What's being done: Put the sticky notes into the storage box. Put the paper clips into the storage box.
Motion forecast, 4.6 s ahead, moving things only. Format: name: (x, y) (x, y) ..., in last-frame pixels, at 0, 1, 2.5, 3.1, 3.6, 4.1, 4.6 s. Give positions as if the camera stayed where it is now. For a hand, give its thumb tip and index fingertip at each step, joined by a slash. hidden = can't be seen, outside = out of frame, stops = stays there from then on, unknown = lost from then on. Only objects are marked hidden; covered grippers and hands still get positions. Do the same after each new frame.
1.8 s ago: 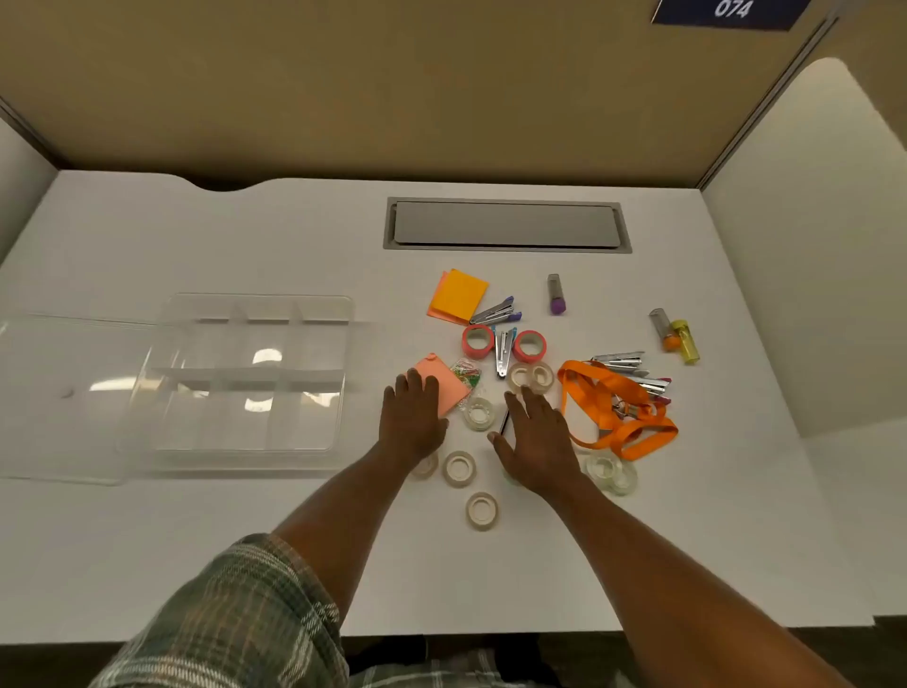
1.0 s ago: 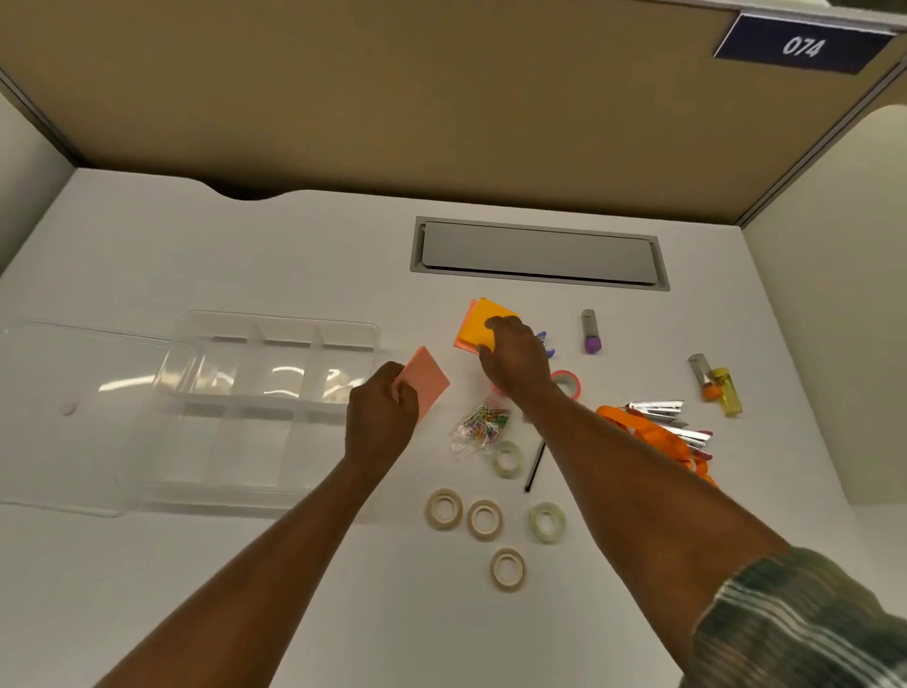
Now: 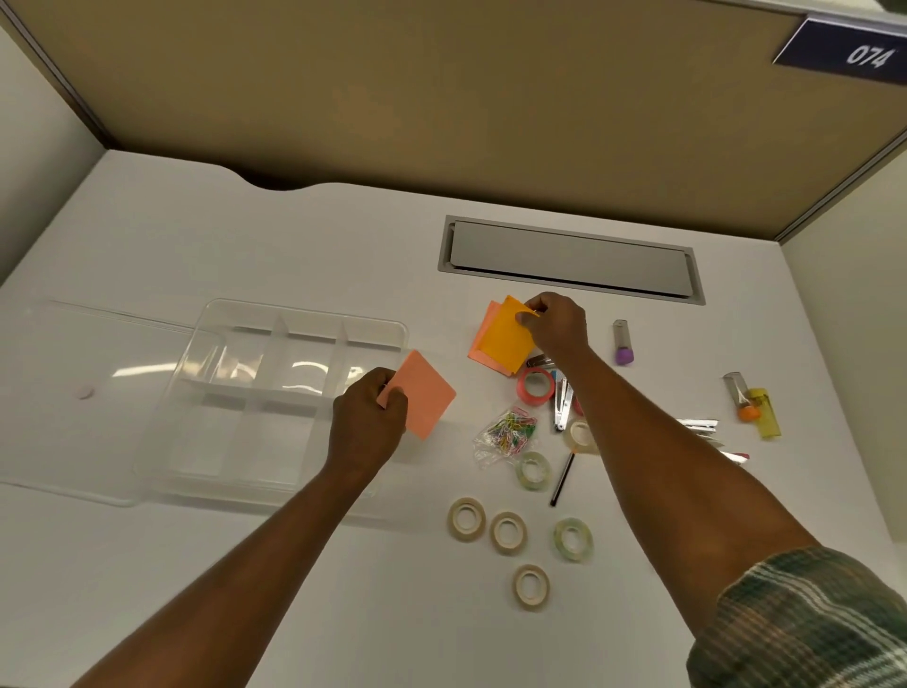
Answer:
pink sticky note pad: (419, 393) (461, 412) (456, 442) (378, 364) (362, 360) (370, 373) (371, 377)
orange and pink sticky note stack: (505, 336) (512, 411) (457, 428) (407, 368) (387, 364) hidden hidden
left hand: (390, 391)/(405, 391) (443, 373)/(448, 376) (426, 443)/(435, 425) (325, 365)/(338, 353) (318, 357)/(327, 354) (351, 376)/(346, 363) (464, 405)/(452, 386)
right hand: (522, 313)/(528, 311) (520, 369)/(519, 365) (480, 441)/(475, 436) (418, 373)/(411, 356) (396, 363)/(393, 351) (396, 363)/(400, 354) (485, 400)/(486, 400)

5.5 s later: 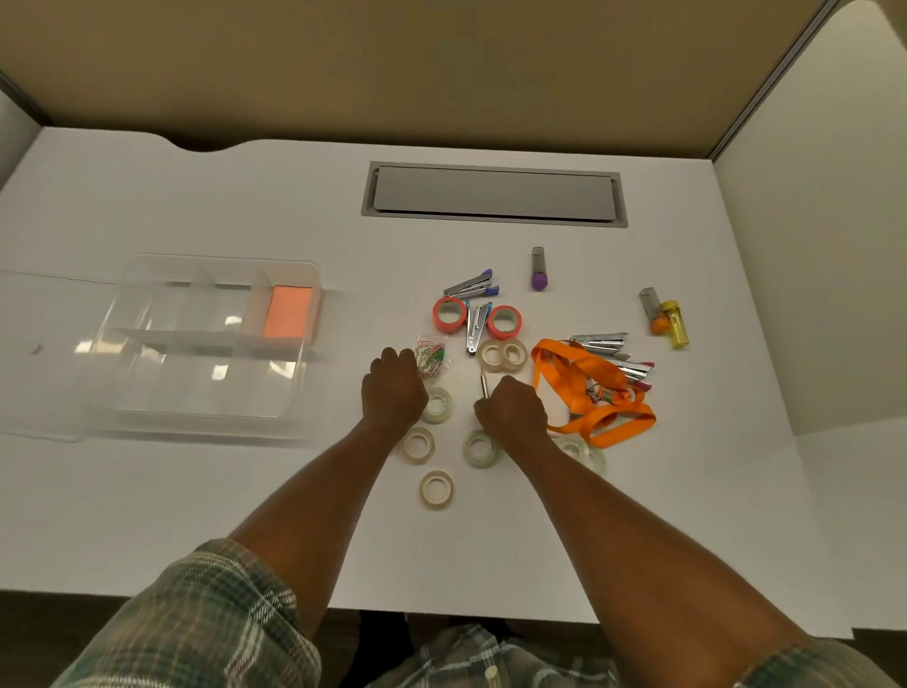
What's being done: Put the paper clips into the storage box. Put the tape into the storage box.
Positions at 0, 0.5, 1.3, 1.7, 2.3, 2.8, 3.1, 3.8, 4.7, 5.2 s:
bag of colored paper clips: (429, 357) (430, 356) (385, 305) (307, 285) (287, 300) (292, 305) stops
short black pencil: (485, 386) (485, 363) (420, 305) (327, 249) (313, 278) (310, 288) (308, 294) (305, 307) stops
beige tape roll: (418, 445) (418, 445) (418, 445) (418, 445) (418, 445) (418, 445) (418, 445) (418, 445) (355, 389) (271, 383)
beige tape roll: (418, 447) (418, 447) (418, 447) (418, 447) (418, 447) (418, 447) (418, 447) (418, 447) (393, 407) (271, 366)
left hand: (410, 374)/(405, 371) (435, 365)/(409, 357) (382, 312)/(376, 287) (294, 254)/(292, 253) (264, 292)/(260, 282) (261, 287)/(261, 273) (294, 285)/(291, 279) (396, 409)/(388, 385) (354, 406)/(337, 373) (263, 400)/(246, 359)
right hand: (487, 399)/(499, 399) (486, 363)/(480, 364) (422, 312)/(403, 304) (303, 252)/(314, 265) (293, 300)/(297, 300) (287, 302)/(290, 297) (317, 303)/(329, 304) (422, 416)/(430, 394) (387, 431)/(394, 390) (273, 383)/(266, 343)

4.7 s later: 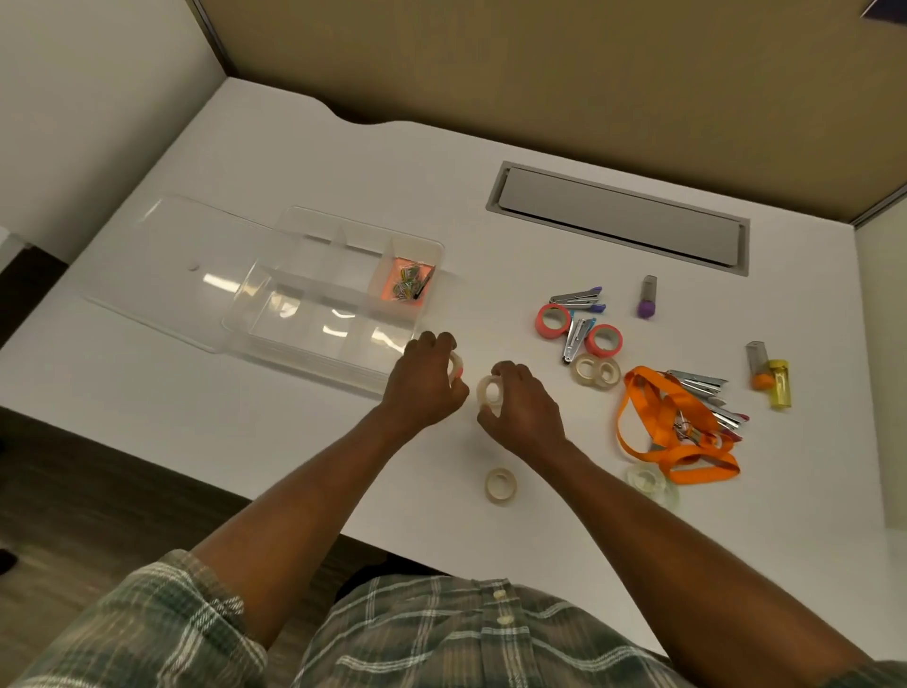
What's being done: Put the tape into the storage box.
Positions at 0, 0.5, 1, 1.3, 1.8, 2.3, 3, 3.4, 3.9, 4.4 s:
beige tape roll: (452, 367) (376, 342) (371, 348) stops
beige tape roll: (490, 393) (397, 330) (393, 334) (393, 339) (392, 349) stops
beige tape roll: (500, 485) (500, 485) (500, 485) (500, 485) (500, 485) (498, 454) (380, 335) (368, 343) hidden hidden
clear tape roll with green core: (520, 399) (520, 399) (520, 399) (522, 398) (525, 397) (531, 399) (409, 314) (383, 328) (387, 329) (392, 330)
left hand: (461, 383)/(450, 350) (378, 357)/(370, 317) (382, 345)/(383, 309) (445, 353)/(442, 328) (505, 469)/(497, 442) (492, 437)/(493, 423) (375, 326)/(367, 312) (369, 332)/(357, 318) (437, 335)/(426, 324) (558, 436)/(552, 402)
right hand: (482, 412)/(495, 377) (393, 344)/(394, 308) (395, 339)/(399, 312) (474, 360)/(482, 342) (529, 425)/(530, 395) (525, 411)/(536, 401) (400, 322)/(414, 315) (385, 325)/(396, 313) (454, 346)/(465, 335) (600, 423)/(604, 414)

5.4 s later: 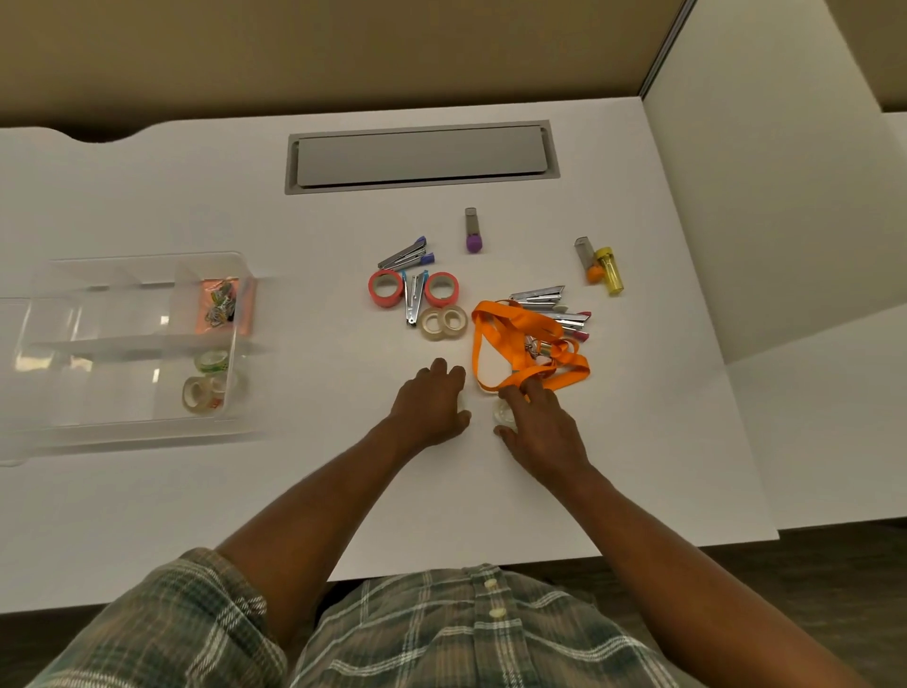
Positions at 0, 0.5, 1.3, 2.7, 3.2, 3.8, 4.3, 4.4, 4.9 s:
clear tape roll with green core: (462, 403) (417, 397) (195, 381) (189, 398) stops
clear tape roll with green core: (506, 413) (481, 376) (221, 370) (211, 359) (211, 359) (211, 359) hidden hidden hidden
clear tape roll with green core: (535, 412) (535, 412) (535, 412) (513, 408) (496, 411) (414, 379) (256, 353) (226, 351) (199, 354)
beige tape roll: (434, 323) (434, 323) (434, 323) (432, 322) (422, 335) (363, 368) (208, 362) (188, 372) (209, 397)
left hand: (471, 415)/(456, 382) (424, 404)/(410, 378) (198, 398)/(174, 372) (446, 382)/(441, 342) (435, 378)/(428, 358) (348, 374)/(354, 351) (170, 367)/(177, 347) (146, 377)/(155, 358) (180, 397)/(182, 376)
right hand: (496, 429)/(504, 391) (466, 392)/(478, 379) (203, 384)/(209, 367) (508, 420)/(524, 397) (488, 429)/(500, 408) (394, 389)/(407, 384) (232, 374)/(246, 359) (207, 374)/(219, 357) (189, 365)/(183, 345)

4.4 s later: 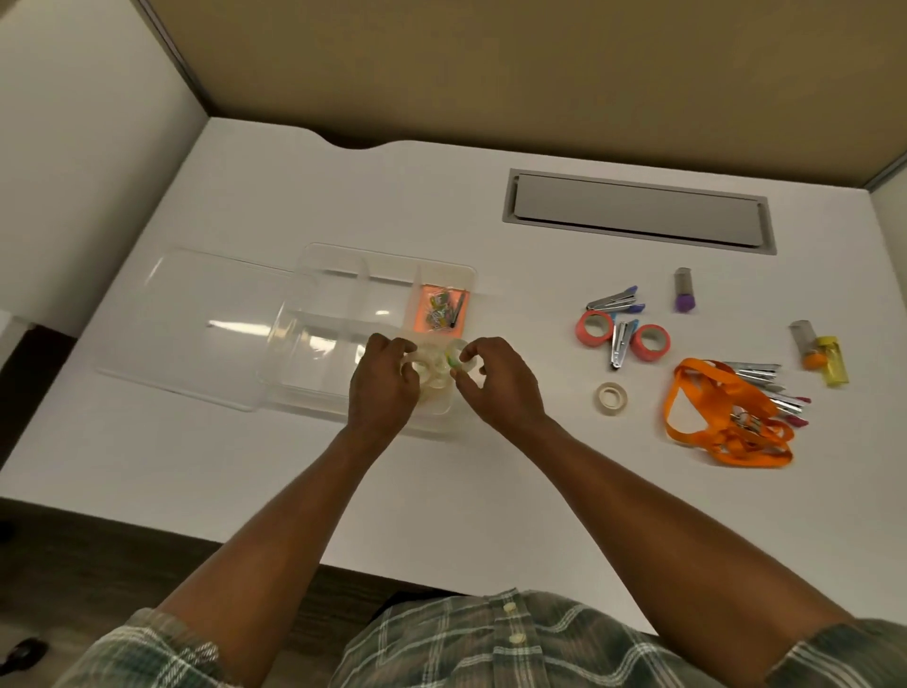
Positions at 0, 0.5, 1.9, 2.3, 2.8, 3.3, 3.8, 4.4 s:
clear tape roll with green core: (458, 356) (425, 352) stops
beige tape roll: (422, 367) (431, 394) stops
beige tape roll: (611, 397) (611, 397) (600, 412) (557, 392) (440, 373) stops
left hand: (404, 365)/(410, 349) (422, 389)/(423, 370) (523, 452)/(524, 402) (516, 456)/(519, 407) (507, 459)/(503, 430) (528, 456)/(525, 410) (608, 426)/(602, 380) (612, 385)/(596, 348)
right hand: (455, 375)/(465, 361) (433, 362)/(428, 342) (605, 432)/(608, 402) (546, 402)/(553, 383) (439, 385)/(443, 363) (547, 401)/(555, 380) (625, 433)/(633, 411) (638, 387)/(642, 364)

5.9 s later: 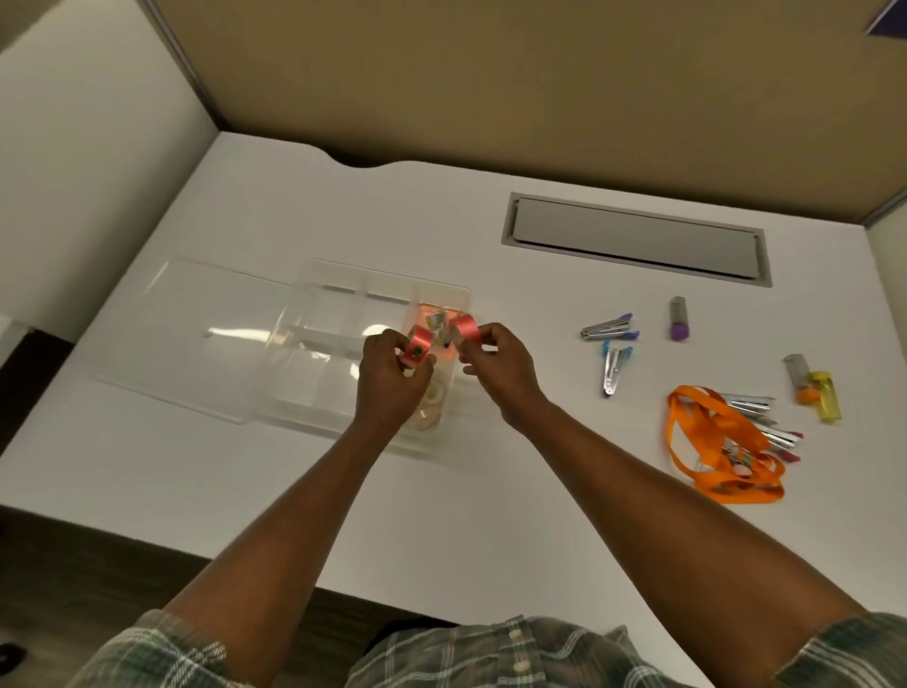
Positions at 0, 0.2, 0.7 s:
red tape roll: (417, 345) (367, 358) (347, 383)
red tape roll: (463, 331) (403, 338) (363, 364)
left hand: (427, 360)/(408, 353) (379, 373)/(365, 369) (349, 397)/(342, 384)
right hand: (453, 336)/(458, 342) (404, 353)/(403, 349) (374, 369)/(368, 364)

